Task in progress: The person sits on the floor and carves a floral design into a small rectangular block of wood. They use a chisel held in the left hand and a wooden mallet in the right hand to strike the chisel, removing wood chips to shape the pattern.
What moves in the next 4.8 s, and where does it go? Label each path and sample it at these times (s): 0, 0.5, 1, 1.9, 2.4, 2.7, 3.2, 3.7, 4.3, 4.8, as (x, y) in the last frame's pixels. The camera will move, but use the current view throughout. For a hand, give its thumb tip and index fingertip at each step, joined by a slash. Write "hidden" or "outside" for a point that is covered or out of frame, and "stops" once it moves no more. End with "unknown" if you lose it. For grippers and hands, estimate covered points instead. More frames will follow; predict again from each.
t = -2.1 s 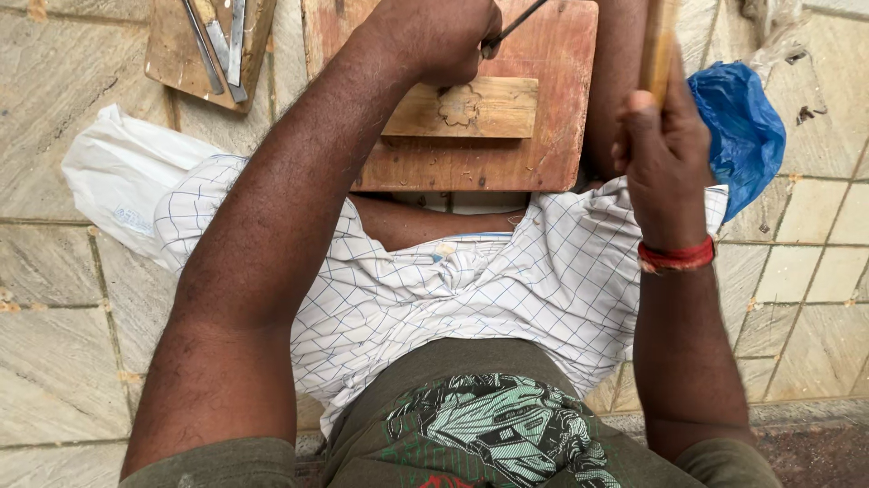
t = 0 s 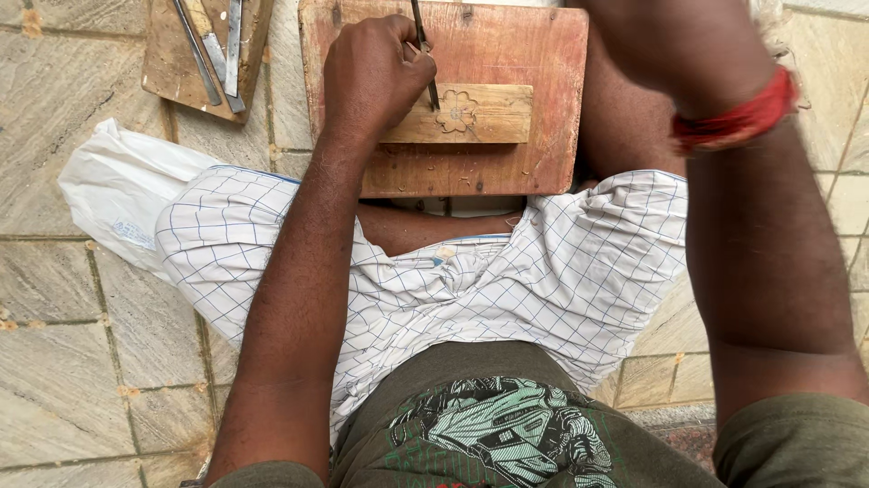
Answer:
thin dark metal chisel: (424, 49) (412, 48) (394, 53) (452, 164) (391, 130) (399, 128) (381, 114) (402, 44) (395, 56) (406, 51)
flat wooden mallet stick: hidden hidden outside (609, 51) (585, 80) (563, 62) (556, 71) (558, 66) (557, 67) (566, 40)
left hand: (419, 57)/(413, 45) (410, 62)/(405, 52) (403, 71)/(395, 68) (464, 155)/(457, 151) (409, 126)/(402, 114) (419, 129)/(412, 120) (402, 117)/(382, 88) (419, 62)/(412, 46) (416, 67)/(409, 54) (425, 69)/(415, 53)

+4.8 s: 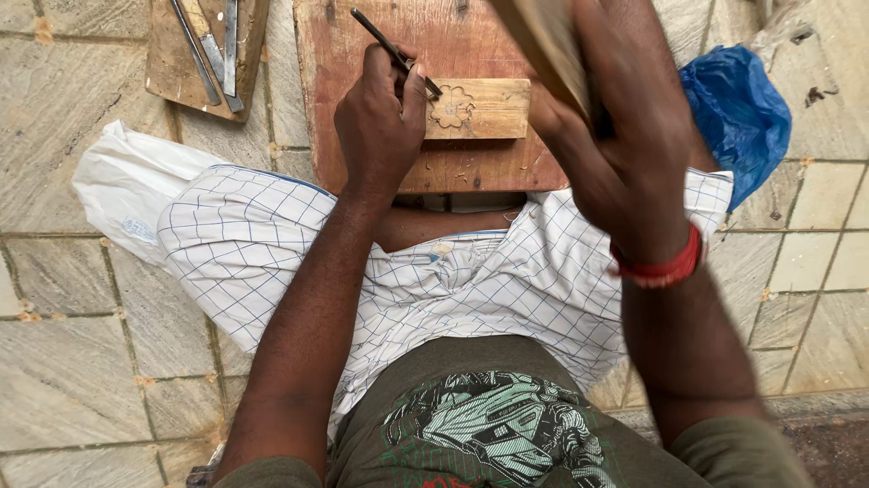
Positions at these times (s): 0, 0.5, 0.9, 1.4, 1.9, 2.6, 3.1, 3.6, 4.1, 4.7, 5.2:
thin dark metal chisel: (396, 53) (396, 60) (392, 108) (402, 114) hidden hidden (395, 101) (352, 98) (225, 106) (244, 88) (281, 89)
flat wooden mallet stick: (550, 47) (562, 53) (570, 57) (573, 74) (391, 123) (391, 101) (350, 36) (619, 63) (601, 103) (572, 89) (599, 111)
left hand: (417, 71)/(406, 54) (408, 63)/(396, 53) (414, 97)/(408, 96) (420, 105)/(416, 83) (426, 113)/(403, 103) (418, 103)/(399, 102) (416, 100)/(403, 96) (375, 86)/(361, 72) (269, 82)/(249, 68) (335, 93)/(322, 65) (331, 93)/(336, 72)

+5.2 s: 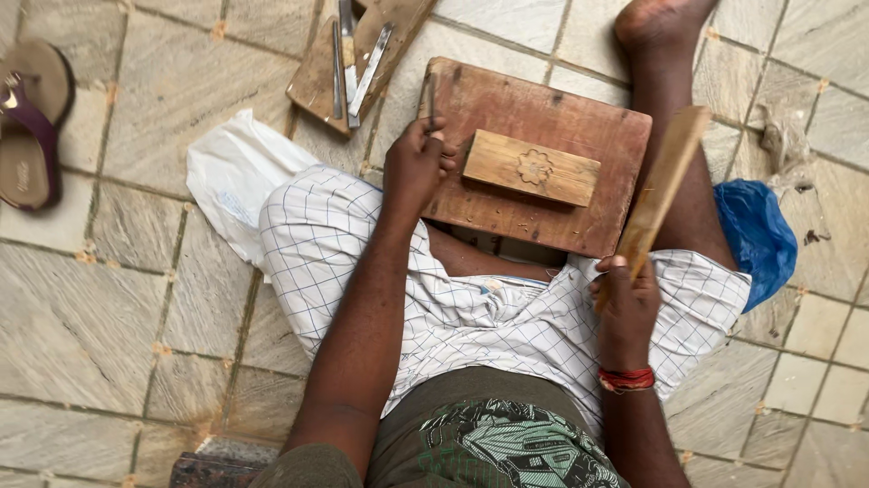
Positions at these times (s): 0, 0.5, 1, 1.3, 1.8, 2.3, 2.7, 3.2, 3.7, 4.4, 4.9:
thin dark metal chisel: (432, 119) (452, 135) (448, 141) stops
flat wooden mallet stick: (659, 198) (636, 195) (655, 191) (648, 190) (564, 159) (524, 173) (510, 193) (701, 133) (671, 217) (673, 234) (653, 247)
flat steel chisel with tape-wrapped middle: (348, 50) (348, 50) (348, 50) (357, 55) (442, 173) (439, 182) (441, 180) (430, 183) (555, 250) (597, 218) (597, 221)
left hand: (438, 137)/(444, 123) (446, 146)/(435, 134) (357, 74)/(340, 75) (356, 73)/(341, 76) (439, 203)/(432, 184) (440, 216)/(434, 197) (438, 211)/(434, 201) (437, 203)/(429, 200) (541, 259)/(526, 254) (572, 221)/(570, 223) (574, 226)/(567, 226)
right hand: (617, 259)/(608, 261) (605, 255)/(595, 253) (615, 256)/(605, 253) (614, 254)/(603, 248) (560, 248)/(557, 240) (533, 264)/(559, 216) (540, 278)/(550, 237) (614, 296)/(650, 260) (626, 299)/(637, 270) (648, 319)/(664, 288) (632, 326)/(669, 293)

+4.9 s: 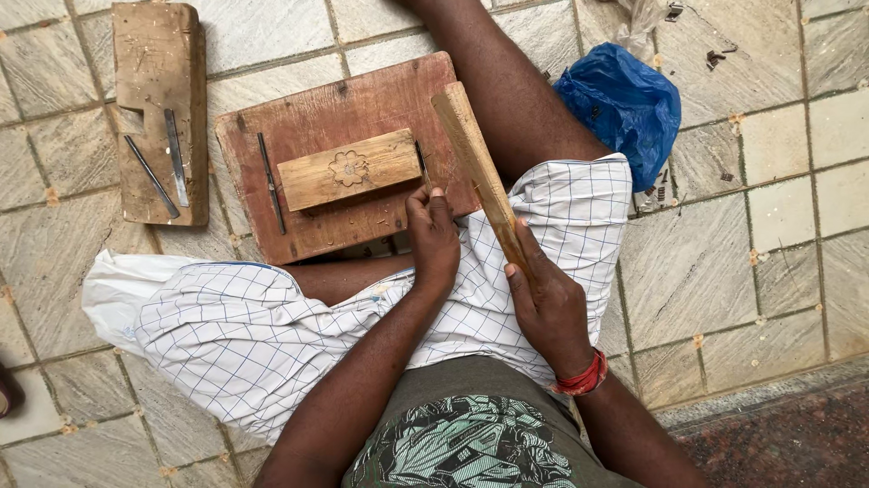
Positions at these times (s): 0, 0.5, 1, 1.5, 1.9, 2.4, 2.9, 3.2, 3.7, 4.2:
flat wooden mallet stick: (486, 183) (474, 187) (470, 214) (488, 191) (503, 196) (507, 202) (576, 119) (521, 134) (467, 185) (533, 151)
flat steel chisel with tape-wrapped middle: (428, 184) (425, 182) (426, 188) (428, 185) (428, 189) (435, 192) (218, 142) (131, 155) (114, 161) (114, 161)
left hand: (436, 191)/(440, 190) (436, 191)/(441, 191) (436, 190)/(443, 190) (456, 209)/(438, 195) (465, 210)/(442, 196) (473, 213)/(450, 195) (268, 155)/(256, 158) (191, 153)/(170, 146) (277, 172)/(273, 178) (288, 184)/(285, 189)
right hand: (508, 267)/(522, 219) (502, 272)/(513, 227) (517, 279)/(519, 239) (531, 273)/(539, 232) (546, 277)/(550, 240) (557, 268)/(559, 234) (563, 222)/(594, 181) (525, 225)/(541, 184) (500, 249)/(504, 216) (549, 229)/(551, 198)

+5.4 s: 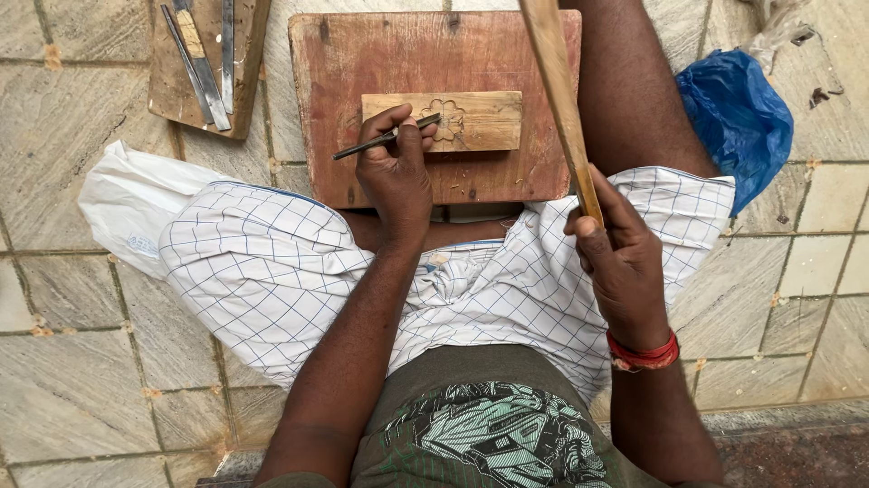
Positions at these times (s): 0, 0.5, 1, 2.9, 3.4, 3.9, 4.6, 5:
thin dark metal chisel: (387, 137) (389, 127) (390, 118) (395, 79) (408, 79) (414, 72) (445, 79) (441, 94)
flat wooden mallet stick: (561, 102) (393, 142) (297, 96) hidden (418, 19) (517, 44) (606, 66) (618, 52)
left hand: (409, 124)/(408, 109) (418, 130)/(402, 117) (410, 115)/(415, 126) (419, 90)/(414, 81) (425, 88)/(422, 79) (434, 88)/(430, 80) (462, 103)/(443, 85) (454, 116)/(427, 84)
right hand: (581, 222)/(586, 172) (466, 140)/(432, 113) (419, 97)/(370, 68) unknown

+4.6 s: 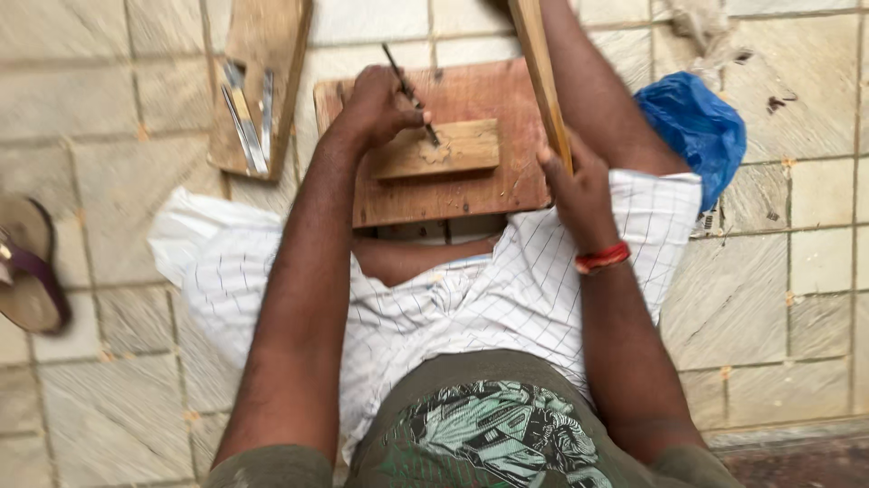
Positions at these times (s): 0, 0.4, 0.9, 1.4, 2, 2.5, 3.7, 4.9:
thin dark metal chisel: (410, 95) (405, 108) (390, 87) (384, 95) (392, 93) (399, 87) (420, 87) (450, 91)
flat wooden mallet stick: (542, 75) (553, 63) (536, 41) (446, 30) (392, 35) outside (490, 43) (570, 29)
left hand: (429, 118)/(413, 104) (423, 130)/(400, 105) (412, 112)/(400, 93) (396, 108)/(373, 77) (402, 102)/(388, 84) (408, 104)/(401, 86) (424, 110)/(426, 92) (459, 64)/(460, 70)
right hand: (539, 146)/(538, 122) (549, 146)/(553, 118) (555, 127)/(553, 96) (495, 89)/(491, 36) (440, 60)/(432, 23) (471, 33)/(465, 2) (542, 86)/(535, 43) (577, 131)/(587, 85)

